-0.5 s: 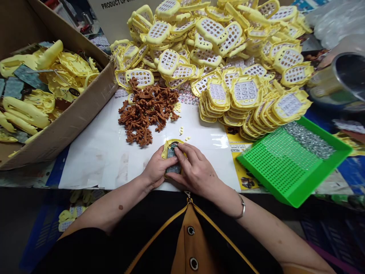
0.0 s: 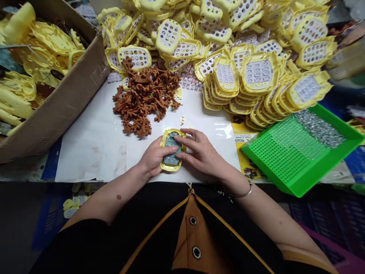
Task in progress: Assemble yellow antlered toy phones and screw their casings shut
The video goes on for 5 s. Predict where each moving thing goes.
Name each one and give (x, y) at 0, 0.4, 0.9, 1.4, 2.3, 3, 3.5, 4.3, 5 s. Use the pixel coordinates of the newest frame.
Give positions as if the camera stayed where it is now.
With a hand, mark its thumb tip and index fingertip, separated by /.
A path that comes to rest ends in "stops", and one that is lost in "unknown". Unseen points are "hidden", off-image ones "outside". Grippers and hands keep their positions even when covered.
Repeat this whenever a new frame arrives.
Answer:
yellow toy phone back casing: (172, 150) (172, 150) (173, 149) (220, 152) (276, 152) (277, 152) (277, 153) (307, 169) (289, 175)
green circuit board: (172, 151) (172, 150) (173, 149) (219, 153) (275, 154) (278, 154) (277, 154) hidden hidden
grey electric screwdriver: (351, 187) (351, 187) (351, 187) hidden outside hidden hidden hidden hidden
left hand: (181, 148)/(176, 137) (181, 148)/(176, 137) (182, 148)/(176, 137) (237, 156)/(226, 143) (305, 158)/(282, 144) (307, 158)/(288, 144) (304, 158)/(292, 144) (288, 173)/(351, 164) (264, 175)/(317, 166)
right hand: (179, 154)/(174, 138) (177, 153)/(172, 138) (178, 153)/(173, 137) outside outside unknown

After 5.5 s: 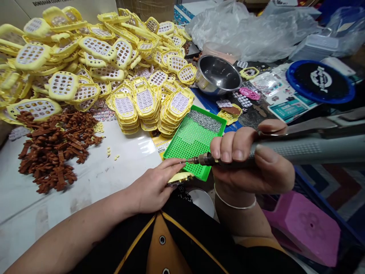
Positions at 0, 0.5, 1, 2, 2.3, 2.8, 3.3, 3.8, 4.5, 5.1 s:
yellow toy phone back casing: (180, 178) (179, 179) (170, 182) (169, 182) (169, 184) (169, 183) (171, 161) (172, 159) (170, 152) (171, 152)
green circuit board: hidden hidden (170, 184) (170, 182) (170, 184) (169, 183) (172, 162) (172, 160) (171, 152) (171, 153)
grey electric screwdriver: (288, 146) (284, 150) (274, 169) (258, 166) (255, 169) (259, 169) (270, 132) (265, 127) (277, 144) (266, 180)
left hand: (174, 185)/(192, 166) (170, 186)/(191, 170) (181, 183)/(180, 173) (183, 182)/(178, 175) (182, 185)/(178, 177) (182, 181)/(179, 175) (183, 159)/(180, 151) (184, 157)/(181, 149) (180, 148)/(175, 141) (180, 150)/(175, 142)
right hand: (260, 151)/(273, 129) (233, 164)/(248, 144) (243, 170)/(259, 154) (199, 171)/(208, 152) (181, 172)/(189, 161) (206, 169)/(215, 152) (208, 136)/(216, 124) (207, 134)/(213, 123) (220, 141)/(232, 130) (216, 184)/(227, 166)

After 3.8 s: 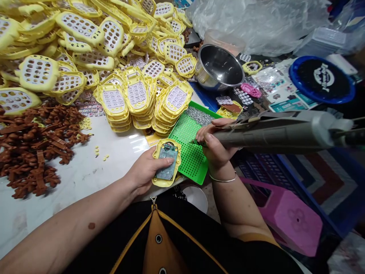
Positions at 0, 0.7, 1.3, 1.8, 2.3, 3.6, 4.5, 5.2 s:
yellow toy phone back casing: (166, 162) (164, 154) (164, 155) (164, 155) (164, 155) (64, 210) (65, 208) (74, 204)
green circuit board: (166, 163) (164, 155) (165, 156) (164, 156) (165, 155) (65, 212) (65, 209) (75, 205)
grey electric screwdriver: (274, 132) (290, 153) (286, 196) (285, 209) (279, 209) (234, 176) stops
brown antler piece: hidden hidden hidden hidden hidden hidden (77, 165) (74, 179)
left hand: (179, 161)/(176, 151) (175, 151)/(169, 142) (175, 153)/(169, 143) (175, 152)/(169, 143) (175, 153)/(171, 143) (67, 207)/(74, 191) (67, 205)/(76, 190) (79, 200)/(85, 187)
right hand: (205, 136)/(213, 124) (220, 147)/(236, 136) (215, 202)/(232, 188) (208, 207)/(222, 197) (198, 203)/(205, 205) (85, 187)/(86, 170) (82, 170)/(88, 164) (88, 178)/(78, 176)

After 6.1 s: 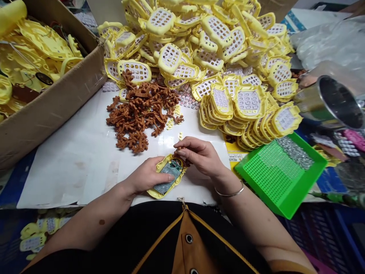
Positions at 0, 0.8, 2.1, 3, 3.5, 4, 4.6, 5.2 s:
yellow toy phone back casing: (167, 177) (167, 177) (164, 154) (169, 162) (173, 152) (179, 172) (179, 153) (194, 146)
green circuit board: (167, 178) (168, 179) (164, 156) (168, 165) (173, 154) (178, 174) (179, 153) hidden
brown antler piece: (181, 156) (178, 155) (165, 128) (179, 128) (181, 120) (192, 138) (178, 118) (201, 124)
yellow front casing with white keypad: (249, 102) (249, 102) (246, 99) (196, 153) (205, 153) (203, 155) (210, 154) (203, 149)
left hand: (177, 179)/(175, 168) (178, 178)/(176, 168) (174, 151)/(172, 146) (180, 166)/(180, 154) (185, 152)/(185, 142) (188, 173)/(191, 162) (165, 129)/(180, 124) (206, 143)/(196, 123)
right hand: (178, 152)/(174, 149) (174, 149)/(172, 148) (222, 112)/(215, 117) (233, 159)/(210, 140) (224, 155)/(198, 145) (221, 158)/(194, 148) (228, 163)/(199, 148) (194, 168)/(186, 145)

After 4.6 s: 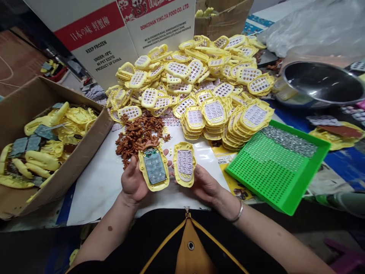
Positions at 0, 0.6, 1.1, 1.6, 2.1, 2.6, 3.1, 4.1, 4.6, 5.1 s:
yellow toy phone back casing: (154, 167) (170, 160) (174, 166) (171, 172) (174, 176) (172, 174) (175, 176) (182, 178) (179, 176) (178, 174)
brown antler piece: (149, 145) (172, 143) (178, 146) (167, 157) (169, 162) (162, 163) (169, 162) (187, 169) (170, 168) (163, 163)
yellow front casing with white keypad: (184, 164) (179, 161) (182, 166) (175, 185) (180, 186) (183, 170) (182, 186) (186, 177) (189, 172) (189, 172)
left hand: (137, 155)/(156, 146) (176, 157)/(170, 142) (173, 158)/(173, 144) (177, 168)/(177, 159) (175, 173)/(178, 161) (173, 176)/(175, 164) (179, 173)/(178, 165) (190, 185)/(188, 175) (179, 179)/(179, 164) (175, 174)/(175, 164)
right hand: (193, 168)/(178, 160) (170, 177)/(169, 160) (173, 180)/(169, 163) (172, 180)/(172, 168) (176, 182)/(176, 180) (176, 181)/(174, 179) (179, 180)/(180, 184) (186, 174)/(193, 176) (183, 181)/(179, 170) (178, 186)/(181, 169)

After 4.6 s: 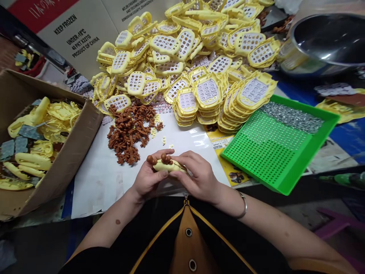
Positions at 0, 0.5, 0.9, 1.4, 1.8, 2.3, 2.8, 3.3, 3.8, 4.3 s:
yellow toy phone back casing: (169, 167) (169, 164) (170, 160) (179, 165) (180, 166) (179, 167) (179, 173) (183, 160) (207, 169) (244, 164)
brown antler piece: (159, 159) (152, 155) (155, 149) (191, 160) (196, 160) (191, 152) (185, 144) (179, 135) (207, 143) (250, 136)
yellow front casing with white keypad: (174, 164) (176, 162) (178, 162) (180, 161) (181, 162) (179, 164) (179, 170) hidden hidden hidden
left hand: (169, 170)/(170, 154) (164, 165)/(165, 154) (167, 160)/(169, 149) (179, 169)/(182, 161) (179, 171)/(180, 161) (179, 170)/(183, 163) (178, 179)/(182, 170) (177, 156)/(190, 156) (211, 177)/(216, 158) (251, 160)/(252, 150)
right hand: (173, 171)/(168, 161) (169, 177)/(173, 159) (172, 173)/(172, 150) (175, 166)/(180, 161) (184, 165)/(189, 161) (175, 168)/(180, 161) (178, 174)/(181, 167) (183, 179)/(189, 184) outside/(352, 203) outside

